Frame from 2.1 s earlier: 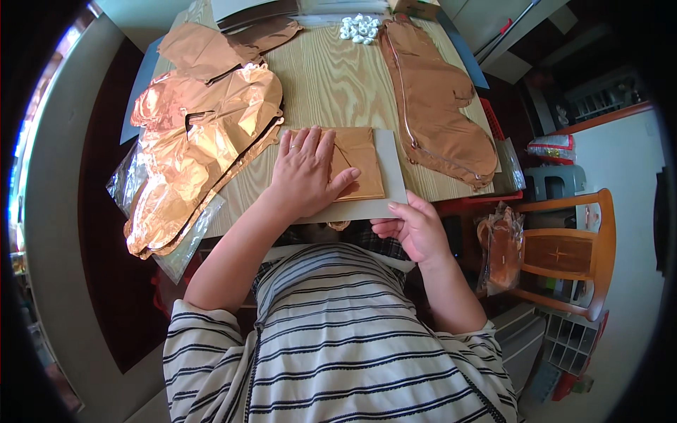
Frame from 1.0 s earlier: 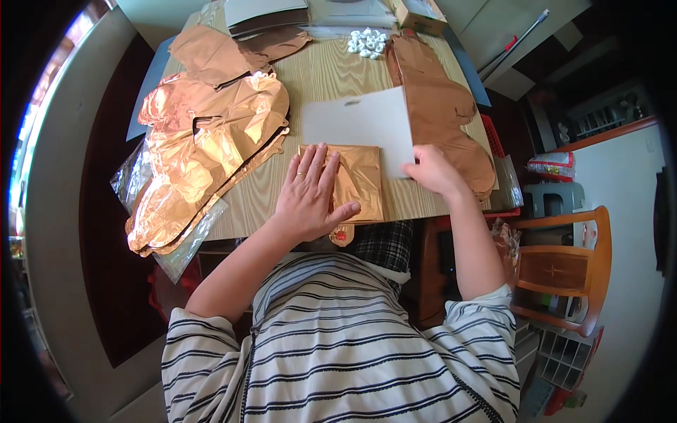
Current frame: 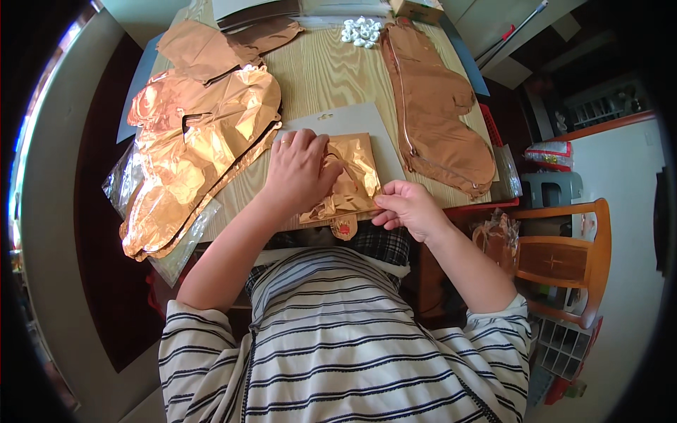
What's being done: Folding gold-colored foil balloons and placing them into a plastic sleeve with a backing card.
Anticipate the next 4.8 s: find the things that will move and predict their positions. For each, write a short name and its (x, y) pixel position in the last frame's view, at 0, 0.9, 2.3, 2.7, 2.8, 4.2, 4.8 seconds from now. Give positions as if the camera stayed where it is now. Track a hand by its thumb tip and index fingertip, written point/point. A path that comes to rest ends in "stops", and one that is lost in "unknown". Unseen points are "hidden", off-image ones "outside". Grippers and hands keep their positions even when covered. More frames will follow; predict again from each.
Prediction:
folded gold foil balloon: (341, 178) (352, 159) (341, 157) (333, 160) (336, 157) (337, 170) (343, 178)
printed backing card with gray back: (343, 153) (343, 153) (343, 153) (343, 153) (343, 153) (344, 166) (343, 180)
left hand: (336, 164)/(325, 135) (338, 122)/(335, 112) (344, 178)/(326, 127) (344, 180)/(323, 128) (344, 179)/(324, 129) (314, 144)/(302, 125) (310, 141)/(307, 127)
right hand: (376, 193)/(374, 197) (397, 168)/(398, 168) (383, 178)/(390, 154) (327, 161)/(336, 123) (336, 160)/(346, 120) (341, 160)/(346, 125) (348, 141)/(351, 134)

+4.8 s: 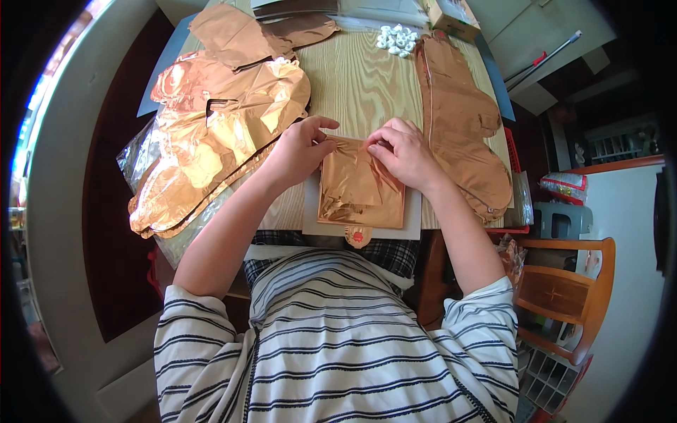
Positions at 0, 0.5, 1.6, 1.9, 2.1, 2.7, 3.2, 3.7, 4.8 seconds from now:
folded gold foil balloon: (362, 185) (364, 191) (364, 197) (363, 200) (361, 200) (358, 196) (364, 189) (368, 186) (368, 182)
left hand: (334, 144)/(332, 128) (322, 149)/(332, 141) (326, 151)/(327, 155) (328, 153)/(322, 144) (329, 157)/(320, 130) (326, 162)/(327, 141) (361, 197)/(352, 153) (363, 201)/(354, 153) (367, 193)/(351, 144)
right hand: (372, 148)/(375, 142) (374, 152)/(380, 153) (374, 158)/(379, 158) (370, 159)/(377, 160) (371, 158)/(375, 159) (367, 156)/(371, 155) (367, 148)/(373, 146) (388, 146)/(395, 142) (397, 215)/(400, 216)

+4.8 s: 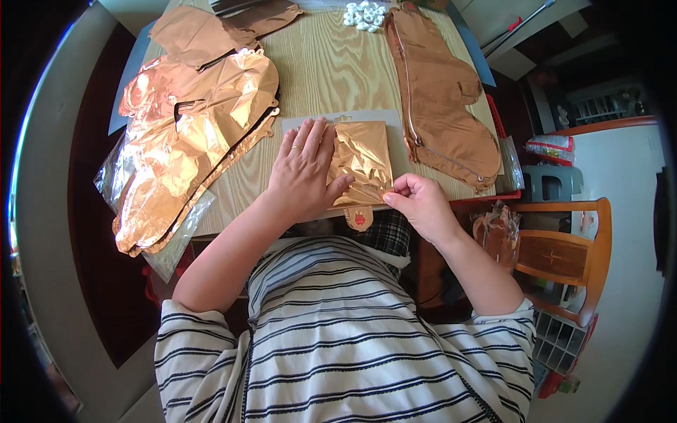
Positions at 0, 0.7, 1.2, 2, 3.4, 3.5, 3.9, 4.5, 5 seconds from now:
right hand: (385, 194)/(388, 194) (387, 188)/(395, 162) (349, 168)/(362, 123) (348, 159)/(363, 115) (346, 159)/(358, 116) (346, 158)/(358, 115) (346, 157)/(360, 114) (353, 149)/(360, 115) (376, 32)/(378, 32)

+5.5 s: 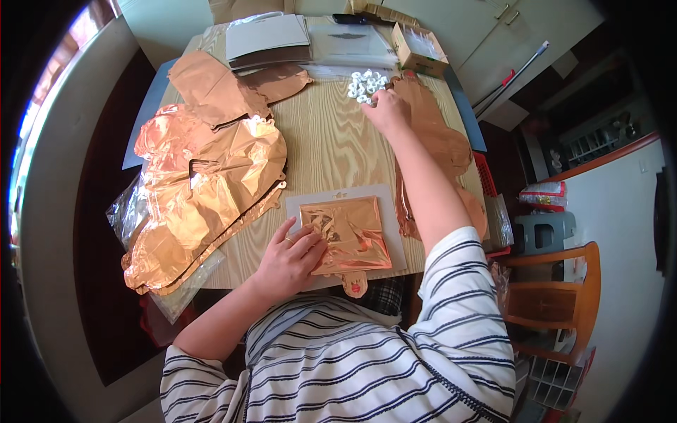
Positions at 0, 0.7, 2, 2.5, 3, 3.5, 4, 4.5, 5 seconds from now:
folded gold foil balloon: (345, 235) (347, 233) (347, 224) (350, 227) (341, 233) (345, 245) (345, 243) (340, 235) (339, 264)
printed backing card with gray back: (345, 233) (345, 233) (345, 233) (345, 233) (345, 233) (346, 247) (345, 243) (341, 234) (339, 262)
small white ribbon roll: (372, 100) (391, 295) hidden hidden hidden hidden hidden hidden hidden
left hand: (318, 260)/(326, 243) (312, 249)/(320, 233) (309, 223)/(321, 213) (312, 248)/(322, 234) (324, 269)/(327, 228) (340, 254)/(335, 208) (348, 263)/(333, 211) (342, 261)/(336, 203) (340, 291)/(332, 233)
right hand: (368, 102)/(376, 103) (399, 290)/(398, 285) (356, 220)/(366, 210) (405, 227)/(402, 209) (351, 233)/(358, 193) (354, 249)/(363, 207) (349, 250)/(364, 208) (344, 242)/(366, 202) (346, 272)/(360, 229)

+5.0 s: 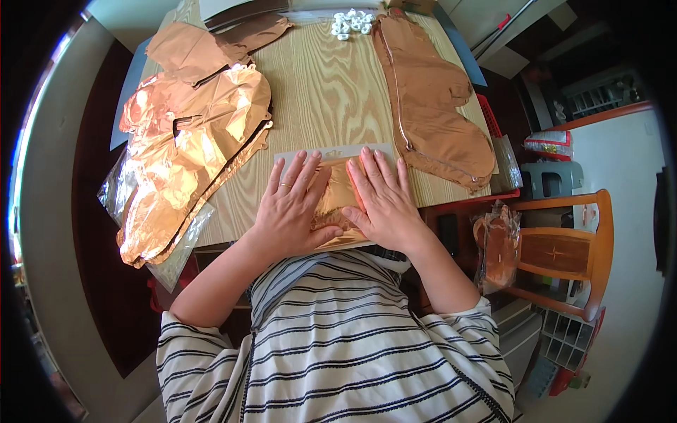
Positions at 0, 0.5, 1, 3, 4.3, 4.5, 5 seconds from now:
folded gold foil balloon: (336, 201) (348, 204) (346, 208) (344, 198) (362, 169) (388, 149) (401, 129)
printed backing card with gray back: (336, 199) (342, 200) (344, 203) (341, 194) (365, 160) (390, 139) (402, 117)
left hand: (341, 230)/(326, 168) (338, 232)/(326, 168) (340, 237)/(327, 174) (340, 224)/(321, 163) (328, 88)/(323, 89) outside outside
right hand: (345, 209)/(356, 161) (368, 248)/(353, 242) (360, 230)/(349, 218) (361, 224)/(348, 223) (390, 188)/(388, 205) (413, 170)/(409, 182) (427, 149)/(427, 148)

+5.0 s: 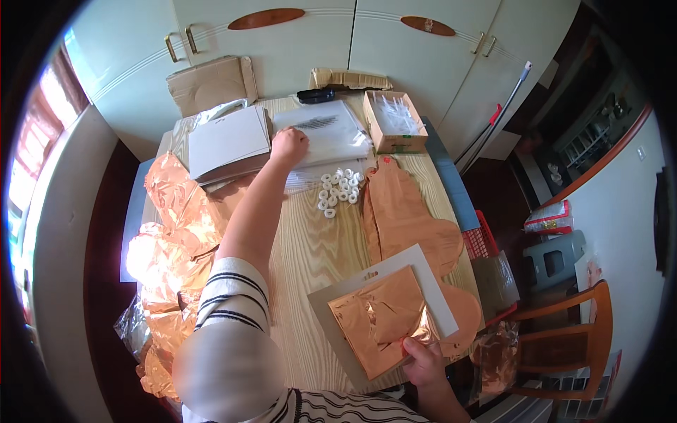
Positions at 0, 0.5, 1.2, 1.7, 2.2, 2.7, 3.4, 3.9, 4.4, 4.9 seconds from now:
folded gold foil balloon: (384, 320) (367, 358) (347, 386) (340, 386) (336, 387) (334, 389) hidden hidden (343, 417) (344, 399)
printed backing card with gray back: (383, 315) (367, 351) (349, 383) (340, 383) (338, 385) (335, 387) (465, 405) (484, 421) (338, 416) (346, 396)
clear plastic sleeve: (323, 131) (312, 248) (310, 326) (307, 321) (304, 327) (297, 322) (306, 328) (308, 329) (312, 345) (300, 344)
left hand: (308, 140)/(303, 140) (314, 224)/(308, 221) (284, 364)/(284, 361) (309, 348)/(302, 340) (302, 359)/(313, 336) (295, 348)/(296, 343) (295, 338)/(291, 338) (295, 339)/(294, 335) (310, 358)/(306, 353) (309, 366)/(304, 361)
right hand: (406, 338)/(406, 338) (399, 373)/(400, 381) (366, 399)/(366, 398) (358, 396)/(358, 394) (359, 399)/(359, 401) (355, 400)/(355, 405) (452, 413)/(429, 408) outside outside/(358, 401) (366, 410)/(369, 413)

